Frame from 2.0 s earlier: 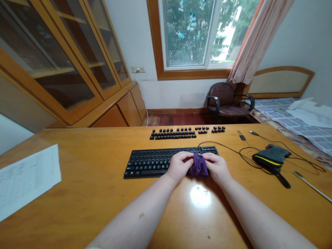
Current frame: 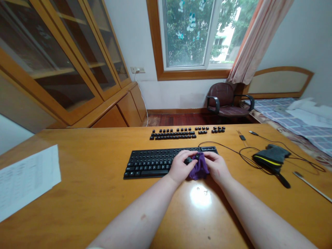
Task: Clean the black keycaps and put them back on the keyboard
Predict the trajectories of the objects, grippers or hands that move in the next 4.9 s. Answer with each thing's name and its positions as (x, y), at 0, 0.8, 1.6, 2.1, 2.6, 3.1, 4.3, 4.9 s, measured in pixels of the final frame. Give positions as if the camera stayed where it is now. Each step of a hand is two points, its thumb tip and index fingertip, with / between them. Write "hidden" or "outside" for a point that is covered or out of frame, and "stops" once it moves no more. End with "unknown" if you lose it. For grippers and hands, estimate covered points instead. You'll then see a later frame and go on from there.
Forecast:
purple cloth: (200, 167) (208, 170) (203, 175) (203, 175) hidden hidden (215, 169) (209, 162)
left hand: (196, 161)/(198, 154) (191, 160)/(193, 156) (191, 158)/(193, 155) (188, 158)/(193, 155) (187, 160)/(194, 156) (188, 160)/(194, 156) (183, 176)/(183, 158) (183, 175)/(183, 162)
right hand: (201, 158)/(200, 155) (212, 154)/(210, 161) (196, 158)/(192, 157) (196, 158)/(192, 157) (197, 159)/(192, 158) (196, 159)/(192, 159) (206, 139)/(205, 137) (195, 138)/(194, 137)

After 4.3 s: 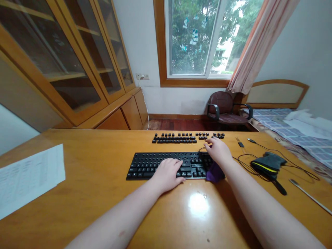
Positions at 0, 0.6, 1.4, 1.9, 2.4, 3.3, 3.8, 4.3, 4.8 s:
purple cloth: (214, 174) (209, 167) (213, 164) (206, 166) (199, 167) (196, 173) (198, 170) (193, 167) (191, 165)
wide black keycap: (195, 141) (194, 141) (193, 162) (189, 164) stops
left hand: (184, 179)/(184, 162) (183, 178)/(184, 166) (193, 168)/(193, 160) (188, 168)/(186, 162) (189, 167)/(187, 162) (191, 168)/(190, 163) (189, 165)/(190, 159) (190, 165)/(191, 161) (189, 164)/(191, 162)
right hand: (206, 144)/(205, 142) (196, 143)/(194, 142) (197, 170)/(192, 164) (205, 168)/(199, 168) (199, 168)/(196, 164) (196, 165)/(194, 164) (197, 166)/(192, 162) (194, 169)/(189, 164) (194, 170)/(190, 166)

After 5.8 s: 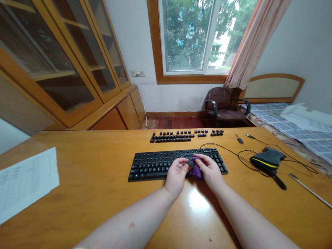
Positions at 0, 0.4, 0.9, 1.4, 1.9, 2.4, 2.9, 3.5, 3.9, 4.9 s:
wide black keycap: (191, 164) (192, 166) (192, 165) (192, 165) (191, 163) (190, 163) (188, 160) (192, 168) (193, 169) (194, 171)
left hand: (188, 165)/(187, 161) (190, 166)/(189, 162) (189, 166)/(187, 164) (190, 167)/(188, 164) (191, 168)/(189, 162) (190, 168)/(188, 161) (184, 161)/(185, 156) (189, 164)/(184, 163) (190, 166)/(184, 166) (191, 166)/(184, 168)
right hand: (196, 160)/(193, 156) (195, 164)/(192, 162) (192, 170)/(191, 162) (193, 170)/(192, 163) (194, 165)/(191, 160) (193, 165)/(190, 159) (193, 164)/(193, 158) (191, 174)/(190, 163) (194, 176)/(192, 161) (192, 179)/(192, 167)

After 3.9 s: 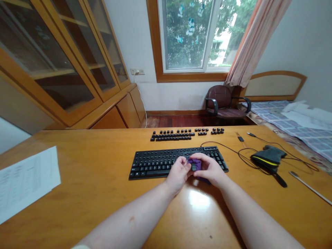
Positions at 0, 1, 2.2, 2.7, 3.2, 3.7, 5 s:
purple cloth: (196, 166) (198, 168) (205, 172) (204, 176) (210, 178) stops
wide black keycap: (193, 167) (194, 169) (189, 159) (193, 157) (188, 153) stops
left hand: (191, 164)/(185, 164) (192, 165)/(184, 166) (186, 160)/(186, 155) (189, 163)/(185, 153) (184, 156)/(188, 154) (184, 159)/(192, 157) (184, 159)/(189, 159)
right hand: (194, 174)/(192, 159) (193, 177)/(192, 165) (208, 155)/(202, 152) (198, 161)/(195, 156) (193, 156)/(188, 155) (194, 158)/(189, 157) (195, 158)/(190, 158)

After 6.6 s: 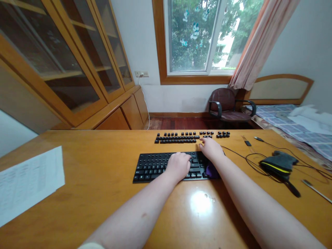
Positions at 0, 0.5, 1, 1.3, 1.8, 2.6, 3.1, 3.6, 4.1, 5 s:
purple cloth: (212, 170) (208, 163) (210, 161) (211, 170) (207, 170) (209, 167) (200, 164) (201, 166) (205, 170) (204, 173)
small black keycap: (195, 141) (194, 140) (205, 148) (202, 164) (198, 165) (201, 166) (201, 167) (202, 168) (203, 170) (204, 173)
left hand: (188, 161)/(191, 159) (189, 162)/(190, 161) (201, 171)/(195, 161) (198, 162)/(199, 163) (195, 166)/(194, 165) (199, 168)/(197, 167) (200, 168)/(199, 164) (199, 167)/(199, 166) (201, 170)/(202, 165) (202, 174)/(205, 168)
right hand: (200, 144)/(199, 141) (194, 142)/(195, 141) (203, 150)/(204, 148) (203, 168)/(202, 163) (210, 164)/(206, 157) (212, 158)/(213, 160) (202, 169)/(199, 165) (203, 168)/(201, 166) (200, 174)/(194, 165) (201, 176)/(195, 167)

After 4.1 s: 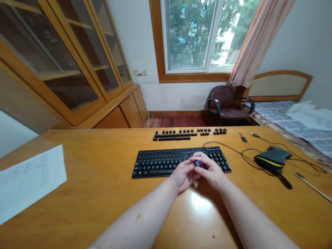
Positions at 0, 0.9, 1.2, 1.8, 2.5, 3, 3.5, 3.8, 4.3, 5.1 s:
purple cloth: (200, 165) (199, 167) (194, 160) (195, 159) (198, 164) (199, 165) (199, 167) (199, 164) (200, 165) (203, 165)
right hand: (195, 168)/(190, 160) (196, 170)/(191, 162) (196, 165)/(192, 156) (197, 165)/(194, 156) (195, 167)/(195, 160) (195, 167)/(197, 162) (199, 163)/(196, 157) (194, 166)/(195, 152) (193, 166)/(195, 151) (198, 165)/(196, 161)

